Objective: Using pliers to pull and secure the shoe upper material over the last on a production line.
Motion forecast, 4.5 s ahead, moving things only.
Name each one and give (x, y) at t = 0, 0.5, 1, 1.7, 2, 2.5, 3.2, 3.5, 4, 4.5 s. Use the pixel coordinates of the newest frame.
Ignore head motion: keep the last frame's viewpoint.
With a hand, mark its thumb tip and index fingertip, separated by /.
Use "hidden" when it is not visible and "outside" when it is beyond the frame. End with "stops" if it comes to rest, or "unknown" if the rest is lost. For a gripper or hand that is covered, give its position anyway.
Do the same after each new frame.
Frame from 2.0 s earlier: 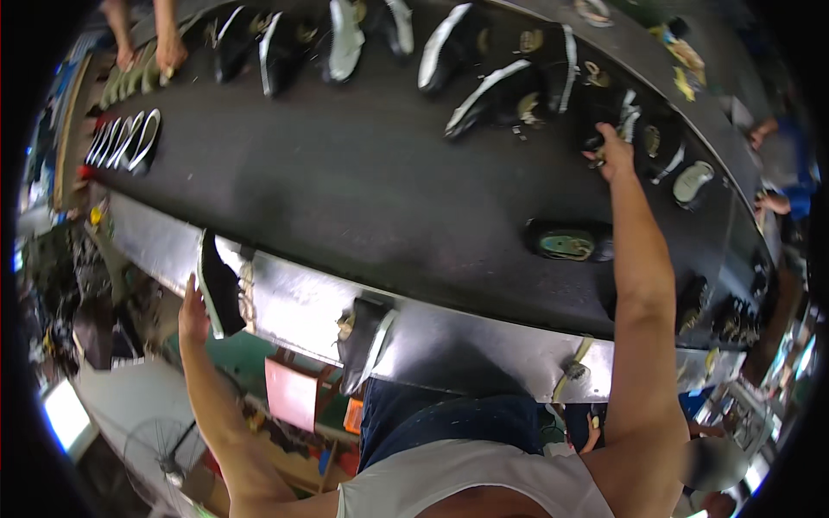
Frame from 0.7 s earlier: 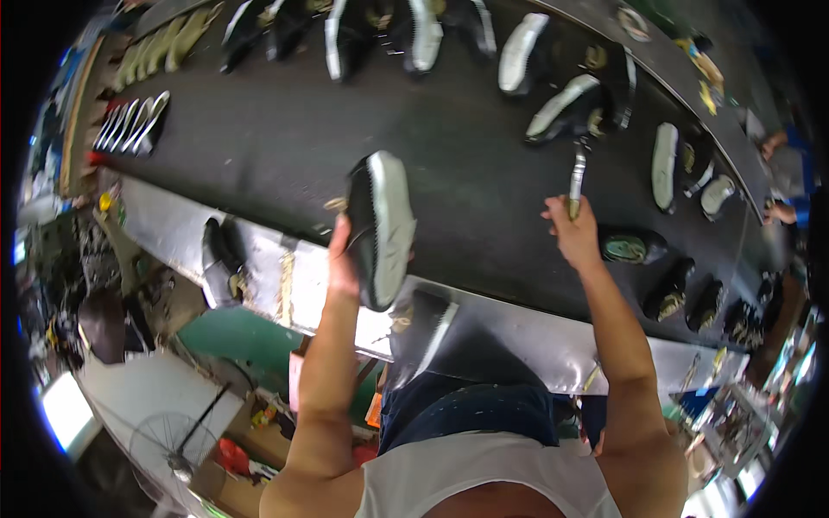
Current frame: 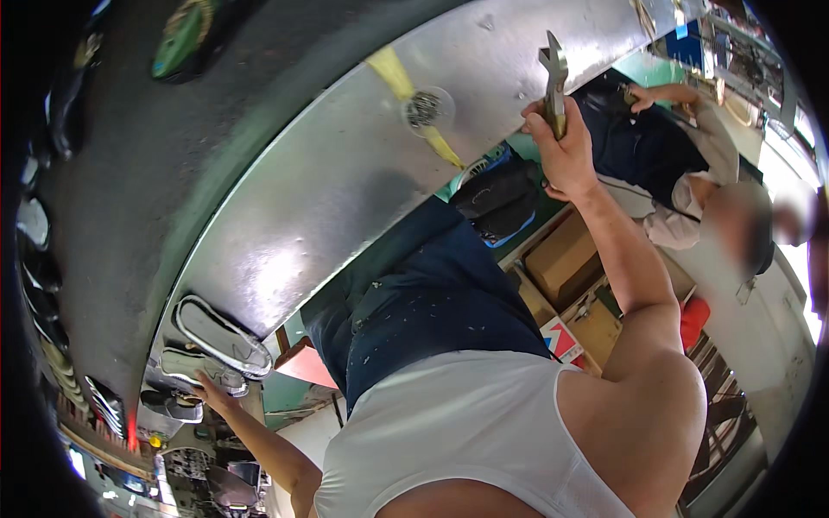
metal lasting pliers with yellowish handles: (554, 85) (531, 211) (540, 209) (542, 201) (554, 182) (174, 168) (174, 1) (166, 19) hidden hidden
black shoe on a last, white underside: (223, 334) (223, 334) (223, 334) (223, 334) (223, 334) (223, 334) (227, 302) (228, 294) (231, 292) (229, 302)
black shoe on a last, white underside: (203, 372) (190, 370) (184, 358) (201, 365) stops
black shoe on a last, white underside: (89, 69) (89, 69) (89, 69) (89, 69) (89, 69) (89, 69) (89, 69) hidden (135, 0) (135, 0)
left hand: (195, 371)/(194, 380) (194, 365)/(179, 388) (189, 358)/(169, 371) (339, 303)/(326, 303) (317, 310)/(305, 309) (279, 353)/(246, 357) (270, 341)/(240, 338) (271, 334)/(241, 337) (275, 337)/(246, 337) (271, 337)/(241, 352)
right hand: (528, 117)/(535, 106) (507, 211)/(520, 224) (519, 220)/(539, 218) (525, 211)/(546, 200) (534, 202)/(543, 190) (178, 183)/(180, 168) (151, 25)/(161, 20) (152, 36)/(159, 36) unknown

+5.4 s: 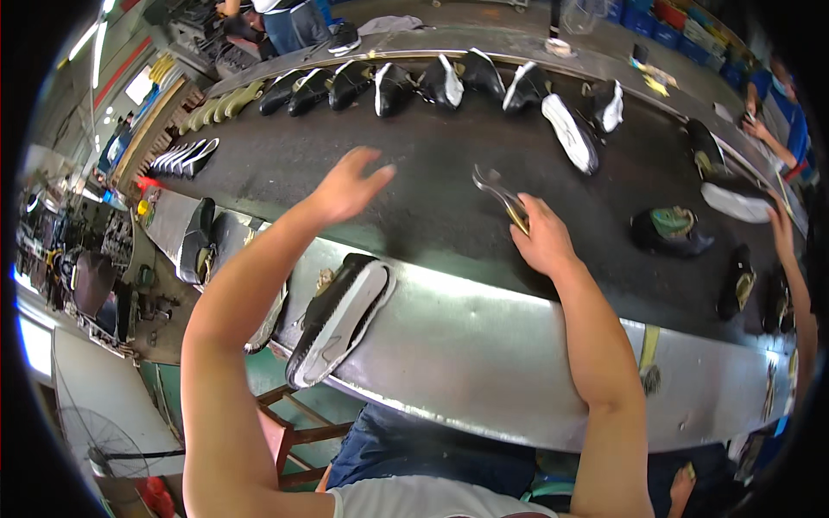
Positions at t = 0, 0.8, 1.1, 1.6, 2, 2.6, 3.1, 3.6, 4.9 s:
metal lasting pliers with yellowish handles: (503, 198) (519, 201) (512, 205) (516, 199) (491, 394) (505, 468) (501, 495) (438, 494) (448, 492)
black shoe on a last, white underside: (341, 319) (341, 319) (341, 319) (341, 319) (343, 304) (414, 446) (444, 449) (411, 479) (419, 474)
left hand: (390, 171)/(373, 153) (402, 105)/(365, 104) (367, 97)/(335, 103) (350, 206)/(345, 184) (341, 323)/(316, 276) (383, 473)/(387, 433) (467, 442)/(466, 418) (411, 466)/(425, 444) (419, 457)/(425, 438)
right hand: (518, 227)/(525, 197) (529, 232)/(535, 201) (525, 235)/(531, 203) (531, 231)/(536, 197) (499, 422)/(512, 395) (488, 491)/(503, 472) (484, 514)/(491, 494) outside/(435, 502) (435, 515)/(441, 511)

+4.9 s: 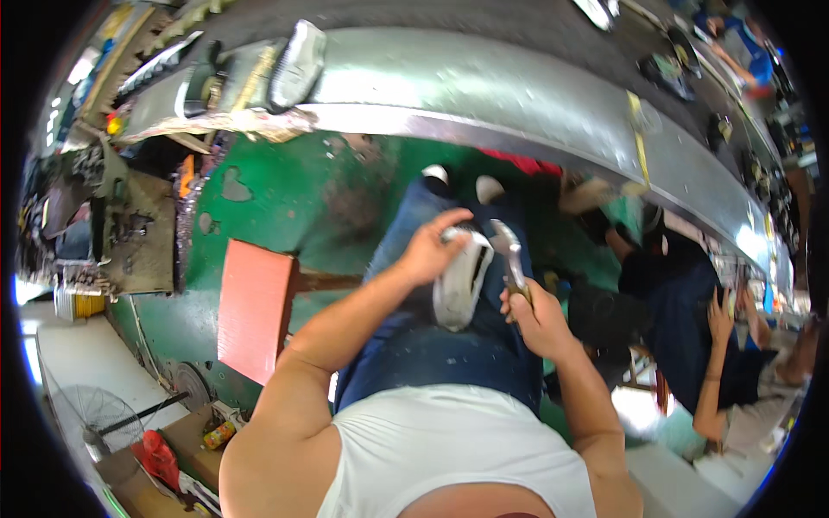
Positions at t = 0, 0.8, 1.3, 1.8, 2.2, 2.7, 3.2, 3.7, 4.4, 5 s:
metal lasting pliers with yellowish handles: (512, 262) (540, 261) (501, 293) (487, 295) (493, 294) (506, 267) (498, 247) (535, 293) (501, 294) (493, 301)
black shoe on a last, white underside: (461, 278) (491, 275) (489, 277) (476, 279) (478, 274) (483, 273) (478, 274) (474, 252) (473, 284) (476, 283)
left hand: (465, 240)/(467, 217) (470, 301)/(474, 255) (471, 313)/(463, 264) (445, 256)/(464, 264) (454, 255)/(459, 258) (473, 272)/(475, 243) (469, 293)/(463, 254) (448, 284)/(444, 239) (461, 259)/(469, 253) (476, 278)/(465, 250)
right hand: (505, 297)/(505, 301) (518, 287)/(528, 283) (524, 316)/(523, 287) (496, 321)/(503, 314) (512, 314)/(515, 301) (518, 291)/(523, 284) (503, 275)/(511, 282) (524, 316)/(521, 311) (519, 317)/(520, 288) (493, 326)/(498, 320)

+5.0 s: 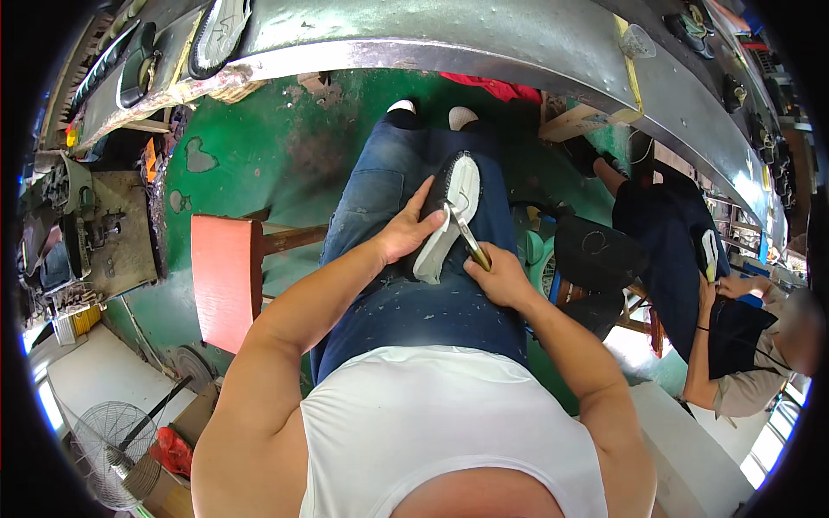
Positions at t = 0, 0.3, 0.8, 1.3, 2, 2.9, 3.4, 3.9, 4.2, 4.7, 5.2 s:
metal lasting pliers with yellowish handles: (466, 236) (481, 235) (474, 194) (464, 240) (560, 42) outside outside outside outside outside (542, 75)
black shoe on a last, white underside: (446, 216) (452, 218) (453, 218) (456, 214) (401, 19) outside stops
left hand: (443, 212)/(431, 181) (448, 220)/(436, 178) (450, 223)/(431, 186) (438, 255)/(423, 199) (379, 26)/(378, 6) outside outside outside outside outside (219, 36)/(187, 42)
right hand: (467, 264)/(474, 256) (487, 255)/(475, 252) (482, 211)/(483, 223) (475, 260)/(483, 255) (564, 69)/(577, 51) outside outside outside outside outside (541, 95)/(557, 73)

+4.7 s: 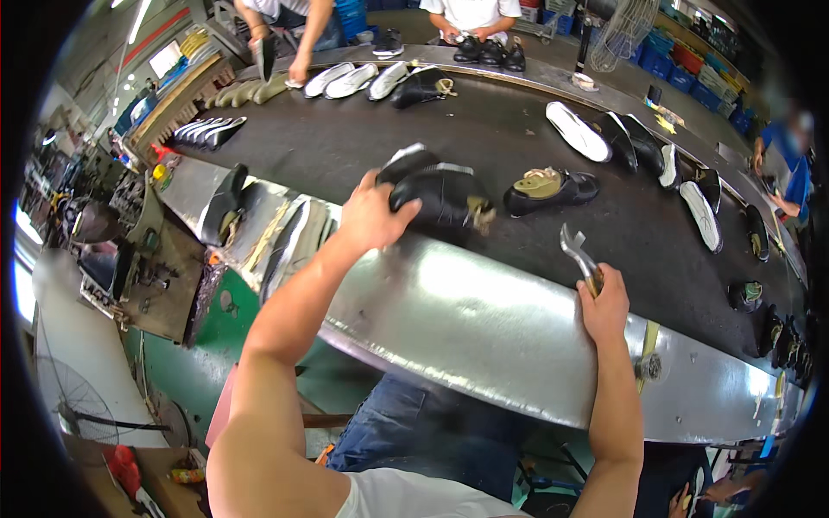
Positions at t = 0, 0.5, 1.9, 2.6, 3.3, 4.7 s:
metal lasting pliers with yellowish handles: (580, 259) (549, 409) (458, 496) (463, 495) (458, 473) (499, 465)
black shoe on a last, white underside: (293, 249) (295, 247) (423, 478) (426, 479) (428, 477) (449, 477)
black shoe on a last, white underside: (440, 198) (396, 274) stops
black shoe on a last, white underside: (404, 168) (343, 274) stops
left hand: (416, 207)/(394, 195) (297, 261)/(269, 244) (434, 457)/(441, 431) (436, 453)/(448, 434) (439, 450)/(452, 433) (440, 463)/(448, 446)
right hand: (582, 285)/(598, 267) (540, 425)/(562, 409) outside/(453, 507) (451, 517)/(450, 505) (454, 492)/(461, 485) (473, 487)/(494, 471)

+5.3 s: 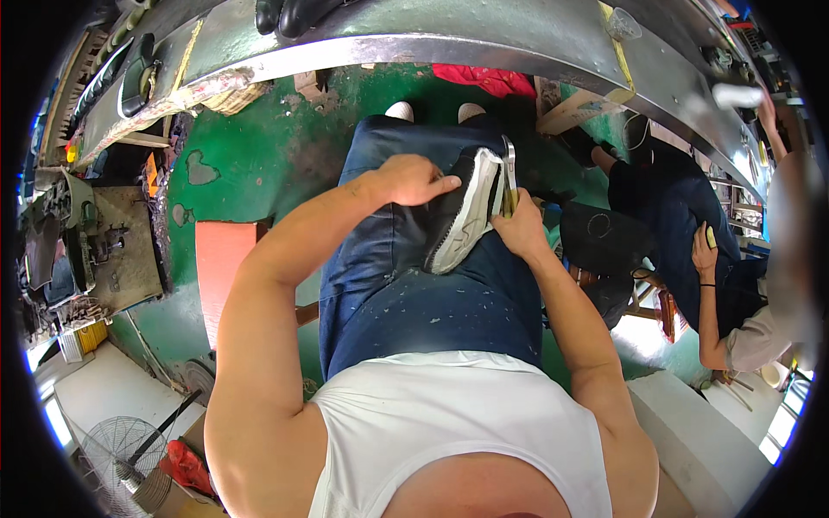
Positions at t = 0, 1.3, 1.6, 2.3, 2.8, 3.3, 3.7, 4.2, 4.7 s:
metal lasting pliers with yellowish handles: (510, 179) (477, 195) (495, 201) (510, 203) (579, 298) (580, 289) (531, 259) (487, 232) (463, 212)
black shoe on a last, white underside: (464, 211) (456, 202) (458, 202) (452, 203) (407, 205) (424, 206) (456, 210) (461, 212) (445, 211)
left hand: (453, 180)/(427, 182) (431, 199)/(427, 177) (447, 215)/(453, 180) (428, 248)/(419, 186) (385, 170)/(375, 141) (455, 156)/(439, 141) (435, 217)/(434, 200) (448, 215)/(440, 214) (425, 195)/(445, 189)
right hand: (497, 214)/(510, 194) (506, 221)/(506, 202) (514, 228)/(515, 222) (515, 231)/(526, 231) (570, 320)/(598, 302) (579, 317)/(600, 298) (536, 289)/(541, 283) (494, 244)/(499, 258) (478, 238)/(493, 236)

